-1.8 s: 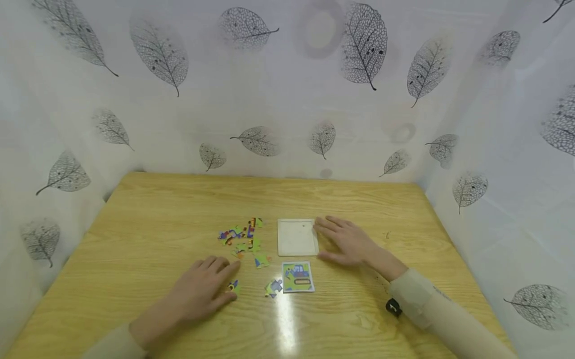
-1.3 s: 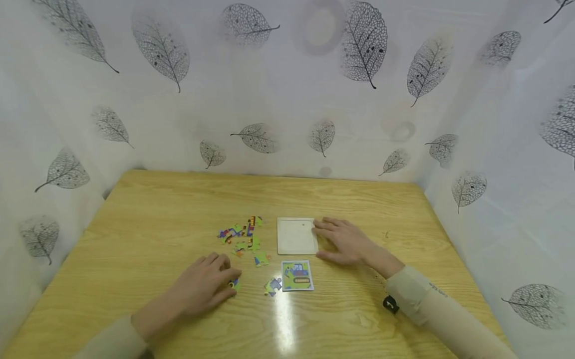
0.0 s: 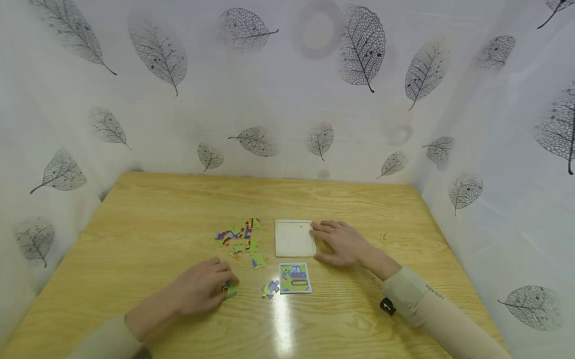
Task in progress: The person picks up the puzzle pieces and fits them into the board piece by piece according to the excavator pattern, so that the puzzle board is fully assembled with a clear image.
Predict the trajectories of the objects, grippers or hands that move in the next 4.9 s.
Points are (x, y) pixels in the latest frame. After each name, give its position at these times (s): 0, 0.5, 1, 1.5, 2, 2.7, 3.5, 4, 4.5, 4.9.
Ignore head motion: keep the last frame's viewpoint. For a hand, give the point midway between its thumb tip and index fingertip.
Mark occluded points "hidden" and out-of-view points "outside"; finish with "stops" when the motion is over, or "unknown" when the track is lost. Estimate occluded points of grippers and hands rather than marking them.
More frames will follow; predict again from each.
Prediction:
green corner puzzle piece: (230, 290) (228, 288) (228, 289) (229, 291) (231, 287) (262, 248) (282, 229) stops
left hand: (231, 290) (232, 291) (230, 292) (231, 294) (232, 285) (257, 246) (278, 227) (281, 226) stops

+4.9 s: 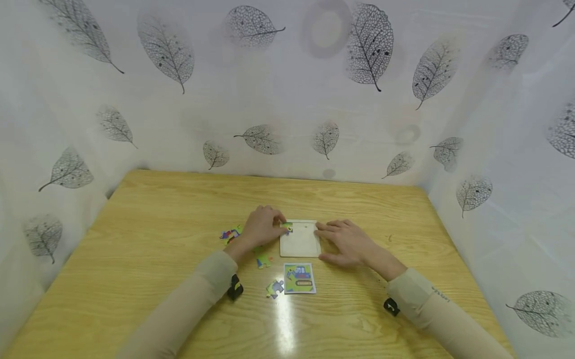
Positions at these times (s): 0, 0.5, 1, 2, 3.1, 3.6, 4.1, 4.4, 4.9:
green and blue cab puzzle piece: (275, 289) (275, 289) (275, 289) (275, 289) (273, 287) (272, 288) (272, 287) (272, 285) (277, 265)
left hand: (287, 228) (286, 228) (285, 229) (266, 282) (268, 293) (267, 291) (267, 290) (267, 284) (271, 265)

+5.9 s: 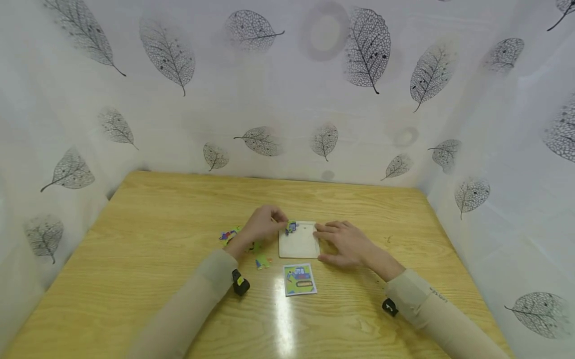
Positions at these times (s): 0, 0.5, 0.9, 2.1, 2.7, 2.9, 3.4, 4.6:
left hand: (286, 224) (294, 224) (294, 225) (295, 228) (294, 229) (294, 229) (287, 226) (236, 231)

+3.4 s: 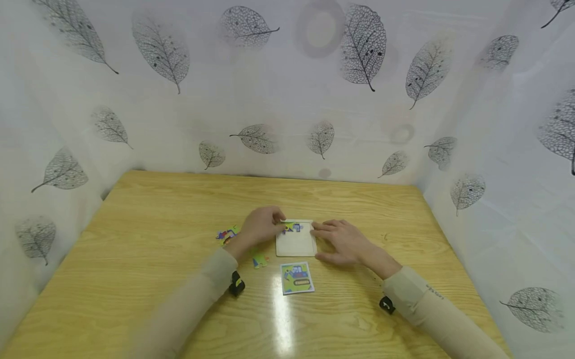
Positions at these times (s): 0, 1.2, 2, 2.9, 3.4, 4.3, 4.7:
green and purple corner puzzle piece: (234, 230) (235, 230) (238, 228) (292, 225) (302, 225) (306, 225) (307, 225)
left hand: (284, 225) (232, 230) (232, 226) (284, 222) (300, 221) stops

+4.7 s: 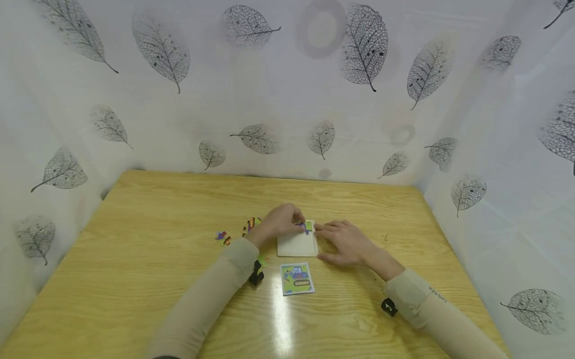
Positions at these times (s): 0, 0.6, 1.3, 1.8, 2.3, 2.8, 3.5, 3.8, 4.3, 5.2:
green and orange puzzle piece: (239, 251) (239, 251) (239, 251) (239, 251) (239, 251) (239, 250) (236, 256) (236, 256) (235, 257) (267, 238)
left hand: (304, 227) (304, 228) (291, 222) (260, 224) (237, 242) (237, 252) (231, 259) (230, 260) (229, 260) (262, 238)

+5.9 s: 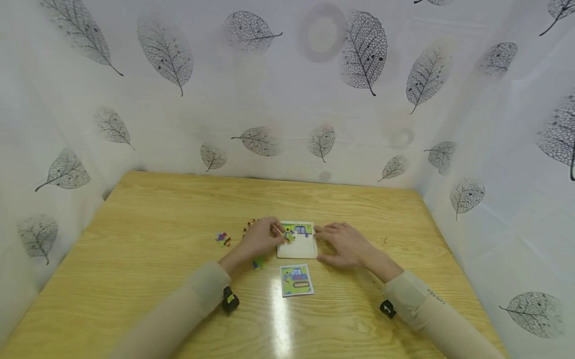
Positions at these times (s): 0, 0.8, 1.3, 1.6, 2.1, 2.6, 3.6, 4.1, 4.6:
left hand: (284, 238) (282, 238) (283, 240) (283, 240) (281, 237) (238, 231) (223, 240) (222, 240) (226, 231)

